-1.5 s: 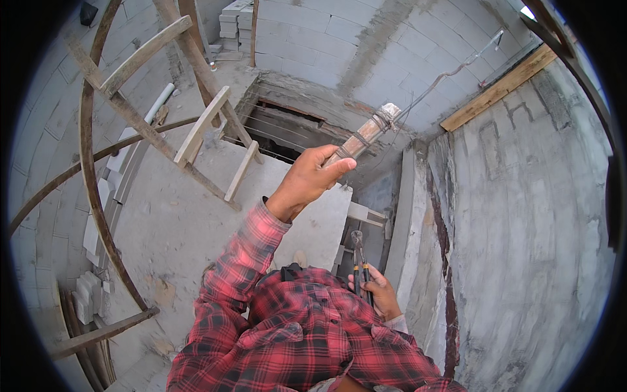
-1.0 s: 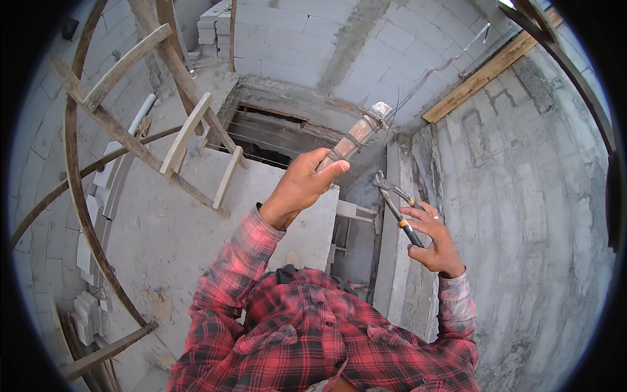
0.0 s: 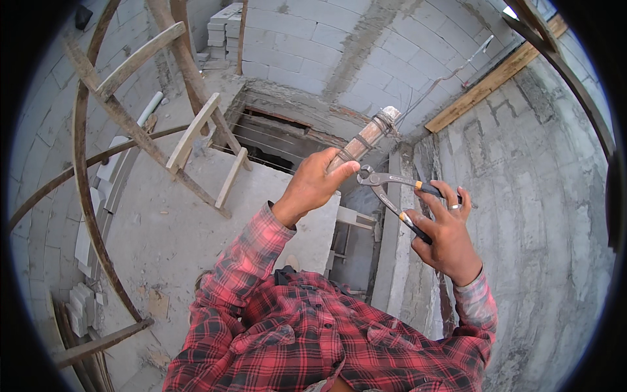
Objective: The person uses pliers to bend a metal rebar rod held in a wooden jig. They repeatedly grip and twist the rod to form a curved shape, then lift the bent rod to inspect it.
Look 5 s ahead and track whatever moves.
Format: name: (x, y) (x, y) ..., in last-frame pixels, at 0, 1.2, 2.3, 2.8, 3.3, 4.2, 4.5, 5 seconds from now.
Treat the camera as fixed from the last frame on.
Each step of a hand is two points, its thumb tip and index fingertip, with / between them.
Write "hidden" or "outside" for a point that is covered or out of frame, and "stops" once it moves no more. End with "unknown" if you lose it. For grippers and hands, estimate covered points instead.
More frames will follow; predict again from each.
wooden pole with bent metal rod tied on: (362, 142) (352, 136) (350, 134) (343, 128) (343, 129) (351, 135) (358, 138) (358, 138)
pliers with black and yellow handles: (404, 197) (384, 194) (382, 195) (380, 188) (366, 205) (381, 191) (366, 213) (378, 200)
left hand: (357, 165)/(338, 174) (346, 158)/(334, 166) (341, 155)/(336, 162) (334, 150)/(330, 159) (335, 151)/(331, 159) (344, 155)/(330, 164) (345, 158)/(337, 168) (347, 156)/(336, 166)
right hand: (421, 240)/(411, 214) (410, 231)/(394, 191) (400, 222)/(399, 198) (403, 215)/(402, 186) (378, 244)/(369, 227) (398, 216)/(408, 185) (380, 236)/(360, 240) (387, 224)/(397, 203)

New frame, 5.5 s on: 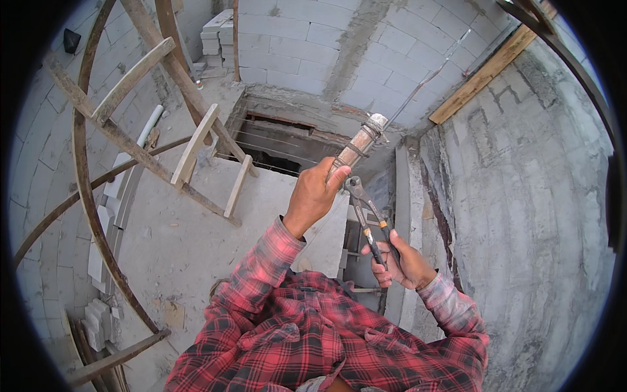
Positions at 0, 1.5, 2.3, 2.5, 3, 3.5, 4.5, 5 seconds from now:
wooden pole with bent metal rod tied on: (358, 146) (360, 151) (368, 153) (368, 152) (372, 157) (366, 153) (379, 162) (353, 143)
pliers with black and yellow handles: (370, 220) (365, 219) (392, 214) (392, 218) (382, 244) (395, 218) (408, 227) (356, 275)
left hand: (348, 168)/(338, 174) (351, 163)/(336, 176) (353, 173)/(343, 178) (353, 176)/(345, 177) (357, 181)/(344, 187) (354, 178)/(342, 177) (359, 191)/(351, 187) (336, 173)/(331, 169)
right hand: (395, 228)/(365, 253) (367, 250)/(355, 242) (401, 242)/(417, 217) (403, 244)/(412, 222) (405, 260)/(382, 292) (407, 247)/(419, 217) (431, 257)/(439, 230) (379, 315)/(357, 307)

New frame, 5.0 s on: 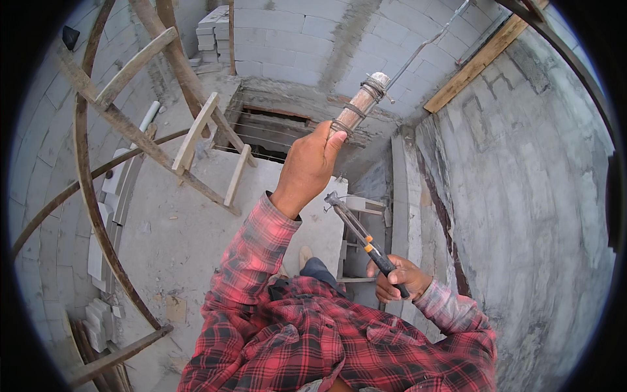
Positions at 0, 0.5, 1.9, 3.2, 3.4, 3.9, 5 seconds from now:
wooden pole with bent metal rod tied on: (357, 107) (349, 107) (336, 111) (332, 111) (335, 105) (351, 110) (349, 119)
pliers with black and yellow handles: (364, 238) (376, 226) (348, 223) (443, 43) (445, 38) (465, 34) (355, 175)
thin tie wire: hidden hidden hidden (306, 179) (311, 178) (321, 180) (332, 179)
left hand: (343, 133)/(337, 132) (329, 151)/(333, 145) (335, 157)/(321, 161) (312, 150)/(296, 181) (315, 152)/(295, 181) (323, 155)/(303, 183) (318, 156)/(340, 158)
right hand: (391, 278)/(368, 273) (395, 267)/(356, 228) (374, 268)/(337, 219) (415, 32)/(422, 29) (429, 21)/(429, 23) (442, 22)/(441, 22) (336, 195)/(336, 188)

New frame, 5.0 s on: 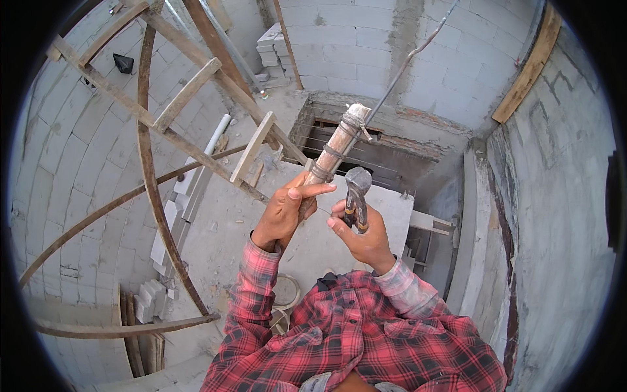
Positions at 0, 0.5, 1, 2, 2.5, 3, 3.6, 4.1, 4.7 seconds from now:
wooden pole with bent metal rod tied on: (336, 148) (346, 152) (362, 159) (386, 178) (387, 179) (391, 178) (389, 181) (385, 177) (396, 185)
pliers with black and yellow handles: (356, 204) (405, 216) (379, 218) (410, 214) (411, 195) (412, 196) (416, 189) (407, 202) (438, 159)
thin tie wire: (323, 208) (358, 201) (354, 203) hidden hidden hidden hidden hidden hidden
left hand: (295, 188)/(332, 188) (329, 200)/(335, 211) (293, 204)/(351, 205) (367, 228)/(367, 227) (373, 225)/(373, 226) (376, 222)/(368, 232) (375, 223)/(366, 237) (372, 231)/(373, 209) (387, 215)/(382, 203)
right hand: (331, 222)/(334, 215) (381, 215)/(384, 204) (373, 219)/(374, 216) (383, 241)/(376, 229) (389, 211)/(389, 202) (386, 204)/(384, 200) (391, 194)/(389, 187) (386, 205)/(384, 199) (419, 157)/(418, 149)

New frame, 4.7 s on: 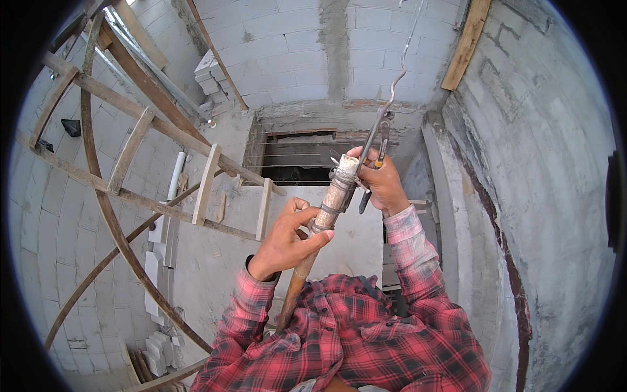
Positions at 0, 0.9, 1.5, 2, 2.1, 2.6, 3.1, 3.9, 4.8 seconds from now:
wooden pole with bent metal rod tied on: (333, 201) (342, 201) (349, 208) (358, 215) (358, 215) (354, 216) (356, 218) (359, 217) (380, 198)
pliers with black and yellow handles: (375, 159) (393, 171) (398, 172) (419, 171) (422, 167) (429, 188) (427, 196) (420, 223) (436, 208)
left hand: (329, 236)/(323, 223) (357, 189)/(358, 159) (363, 197)/(364, 161) (373, 199)/(375, 169) (372, 200)/(375, 170) (367, 201)/(370, 170) (369, 202)/(370, 165) (370, 207)/(370, 170) (366, 207)/(379, 174)
right hand: (352, 164)/(351, 155) (378, 172)/(375, 167) (378, 173)/(377, 168) (430, 153)/(413, 154) (432, 153)/(417, 151) (413, 191)/(408, 171) (393, 193)/(395, 183) (390, 199)/(394, 189) (394, 215)/(403, 200)

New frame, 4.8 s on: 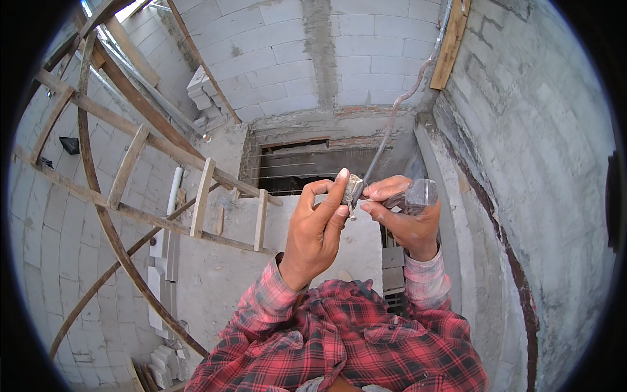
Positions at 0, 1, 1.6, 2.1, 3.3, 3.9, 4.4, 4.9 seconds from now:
wooden pole with bent metal rod tied on: (350, 194) (347, 189) (332, 210) (304, 202) (304, 202) (307, 198) (321, 201) (324, 200)
pliers with black and yellow handles: (408, 199) (396, 187) (377, 170) (351, 246) (355, 240) (359, 225) (372, 221) (376, 219)
left hand: (338, 204)/(347, 171) (342, 206)/(343, 168) (342, 223)/(338, 172) (312, 212)/(308, 167) (315, 208)/(302, 187) (316, 210)/(298, 186) (328, 218)/(314, 193) (330, 221)/(318, 194)
right hand: (365, 210)/(373, 194) (362, 199)/(374, 170) (357, 156)/(359, 148) (347, 242)/(342, 231) (351, 251)/(352, 232) (371, 239)/(351, 212) (396, 228)/(361, 212) (396, 224)/(364, 211)

